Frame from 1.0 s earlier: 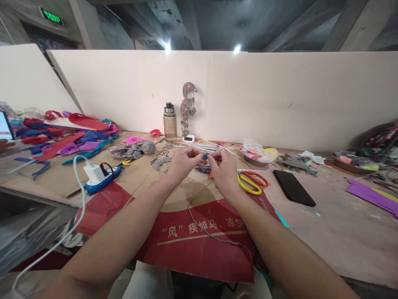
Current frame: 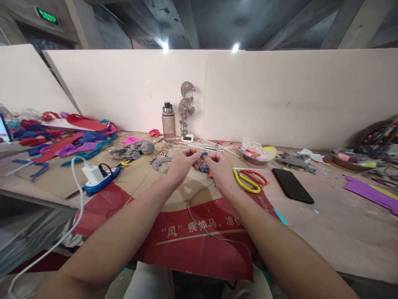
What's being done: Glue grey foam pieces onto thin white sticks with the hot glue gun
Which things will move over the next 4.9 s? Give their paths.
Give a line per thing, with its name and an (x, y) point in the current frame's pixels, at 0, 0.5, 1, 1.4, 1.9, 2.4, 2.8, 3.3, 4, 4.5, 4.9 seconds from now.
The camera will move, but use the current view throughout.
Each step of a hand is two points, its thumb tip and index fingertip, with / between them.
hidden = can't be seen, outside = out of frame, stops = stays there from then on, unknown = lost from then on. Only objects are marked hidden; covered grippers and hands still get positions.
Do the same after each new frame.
small teal foam piece with grey cord: (204, 154) (205, 155) (208, 156) (209, 154) (207, 156) (203, 156) (206, 157) (207, 156) (163, 132) (178, 136) (190, 142)
left hand: (203, 153)/(202, 157) (204, 154)/(202, 158) (202, 153)/(205, 155) (195, 151)/(192, 161) (205, 157)/(208, 158) (203, 156)/(202, 159) (206, 157)/(205, 159) (208, 158)/(203, 160) (166, 132)/(165, 134) (176, 136)/(176, 137) (191, 143)/(190, 143)
right hand: (203, 156)/(207, 162) (203, 156)/(207, 156) (207, 158)/(211, 159) (208, 157)/(217, 162) (208, 159)/(212, 162) (202, 161)/(203, 159) (206, 157)/(208, 162) (207, 156)/(209, 162) (212, 152)/(212, 156) (206, 168)/(209, 177) (213, 177)/(217, 178)

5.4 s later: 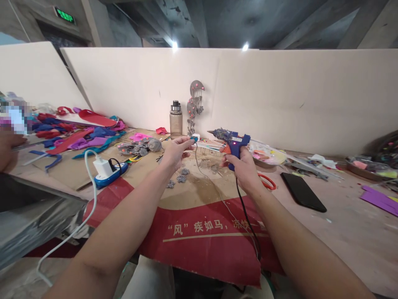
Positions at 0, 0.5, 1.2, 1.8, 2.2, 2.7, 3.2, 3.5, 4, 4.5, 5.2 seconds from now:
small teal foam piece with grey cord: (194, 140) (196, 139) (196, 139) (196, 140) (196, 140) (196, 140) (197, 140) (196, 139) (191, 136) (201, 143) (211, 153)
blue hot glue gun: (233, 142) (224, 145) (225, 145) (225, 145) (225, 145) (225, 145) (226, 145) (225, 144) (229, 144) (220, 166) (216, 170)
left hand: (197, 141)/(193, 142) (198, 142)/(195, 142) (199, 142)/(195, 143) (199, 142)/(195, 143) (199, 142)/(195, 144) (199, 142)/(195, 144) (199, 142)/(195, 144) (198, 142)/(195, 143) (194, 138)/(190, 139) (204, 146)/(200, 147) (214, 155)/(208, 157)
right hand: (226, 154)/(228, 149) (219, 155)/(220, 151) (219, 155)/(221, 153) (218, 155)/(221, 154) (219, 155)/(222, 154) (219, 155)/(222, 155) (220, 155)/(222, 153) (220, 155)/(222, 154) (222, 154)/(225, 153) (218, 170)/(223, 172) (215, 155)/(216, 157)

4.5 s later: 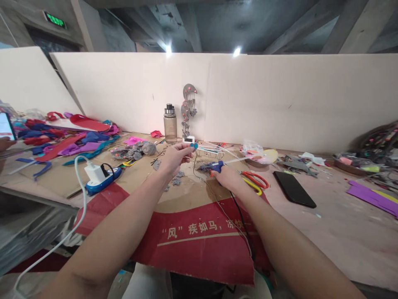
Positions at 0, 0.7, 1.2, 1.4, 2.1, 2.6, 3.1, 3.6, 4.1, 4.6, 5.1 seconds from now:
small teal foam piece with grey cord: (194, 145) (204, 155) (206, 156) (204, 157) (205, 160) (207, 166) (213, 169) (211, 169) (209, 172) (207, 171) (206, 169)
left hand: (196, 149)/(193, 150) (206, 157)/(201, 159) (208, 158)/(203, 160) (206, 157)/(201, 160) (208, 159)/(202, 163) (206, 168)/(205, 168) (212, 174)/(209, 174) (209, 170)/(211, 169) (208, 174)/(208, 176) (205, 175)/(204, 178) (203, 169)/(204, 172)
right hand: (213, 172)/(218, 173) (208, 157)/(209, 158) (210, 161)/(209, 161) (208, 161)/(207, 163) (210, 158)/(210, 158) (208, 163)/(209, 166) (209, 167)/(215, 173) (213, 168)/(215, 171) (212, 172)/(211, 174) (212, 172)/(210, 175) (211, 165)/(209, 166)

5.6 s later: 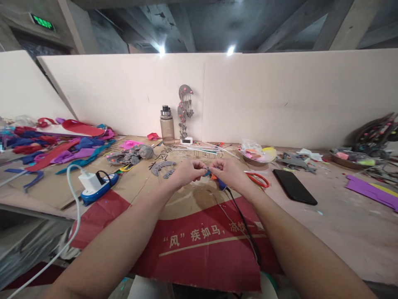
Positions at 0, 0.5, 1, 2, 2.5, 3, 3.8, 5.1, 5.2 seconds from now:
small teal foam piece with grey cord: (208, 172) (207, 174) (201, 167) (187, 148) (187, 147) (189, 148) (184, 147) (202, 159) (202, 159)
blue hot glue gun: (218, 180) (218, 180) (218, 180) (216, 159) (213, 150) (212, 152) (213, 152) (207, 173) (207, 173)
left hand: (206, 172)/(205, 175) (207, 174)/(208, 175) (198, 167)/(199, 168) (187, 146)/(186, 150) (187, 145)/(186, 150) (188, 147)/(187, 151) (184, 146)/(183, 149) (200, 159)/(199, 162) (200, 159)/(199, 162)
right hand: (211, 169)/(210, 172) (211, 171)/(211, 174) (211, 164)/(208, 167) (216, 169)/(214, 170) (210, 162)/(210, 156) (209, 163)/(208, 158) (209, 165)/(209, 159) (205, 160)/(206, 163) (205, 160)/(206, 164)

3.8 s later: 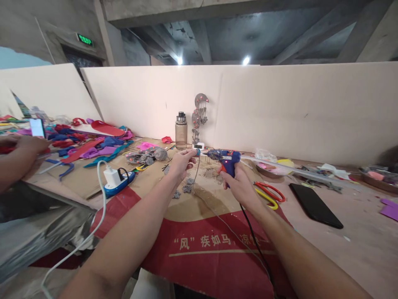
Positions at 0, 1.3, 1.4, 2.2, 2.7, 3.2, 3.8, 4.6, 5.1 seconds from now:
small teal foam piece with grey cord: (198, 152) (215, 165) (215, 165) (221, 170) (217, 174) (215, 170) (217, 171) (204, 158) (192, 150)
blue hot glue gun: (227, 159) (220, 180) (220, 180) (220, 180) (220, 180) (220, 180) (220, 180) (220, 180) (228, 182)
left hand: (198, 151)/(196, 154) (213, 165)/(211, 167) (213, 165)/(212, 168) (220, 172)/(221, 172) (217, 174)/(217, 175) (214, 169)/(213, 171) (218, 170)/(218, 171) (205, 156)/(201, 158) (192, 147)/(189, 150)
right hand: (222, 171)/(222, 165) (218, 167)/(218, 169) (218, 166)/(219, 170) (226, 168)/(226, 171) (221, 172)/(219, 172) (220, 168)/(219, 170) (220, 170)/(219, 172) (214, 175)/(213, 181) (227, 184)/(240, 189)

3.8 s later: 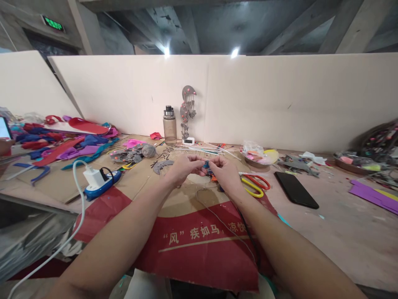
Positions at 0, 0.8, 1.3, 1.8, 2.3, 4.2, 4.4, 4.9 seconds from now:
small teal foam piece with grey cord: (206, 164) (192, 152) (179, 144) (187, 148) (187, 146) (185, 146) (188, 147) (200, 154)
blue hot glue gun: (210, 174) (210, 174) (217, 175) (220, 151) (213, 151) (212, 151) (213, 162) (210, 173)
left hand: (207, 164)/(207, 165) (193, 150)/(190, 152) (178, 141)/(176, 145) (189, 146)/(186, 150) (189, 144)/(185, 148) (187, 144)/(185, 148) (189, 145)/(187, 148) (197, 155)/(199, 155)
right hand: (210, 163)/(209, 166) (203, 168)/(202, 175) (217, 177)/(229, 181) (216, 163)/(217, 157) (211, 164)/(210, 158) (212, 163)/(212, 158) (212, 169)/(213, 172) (213, 163)/(216, 159)

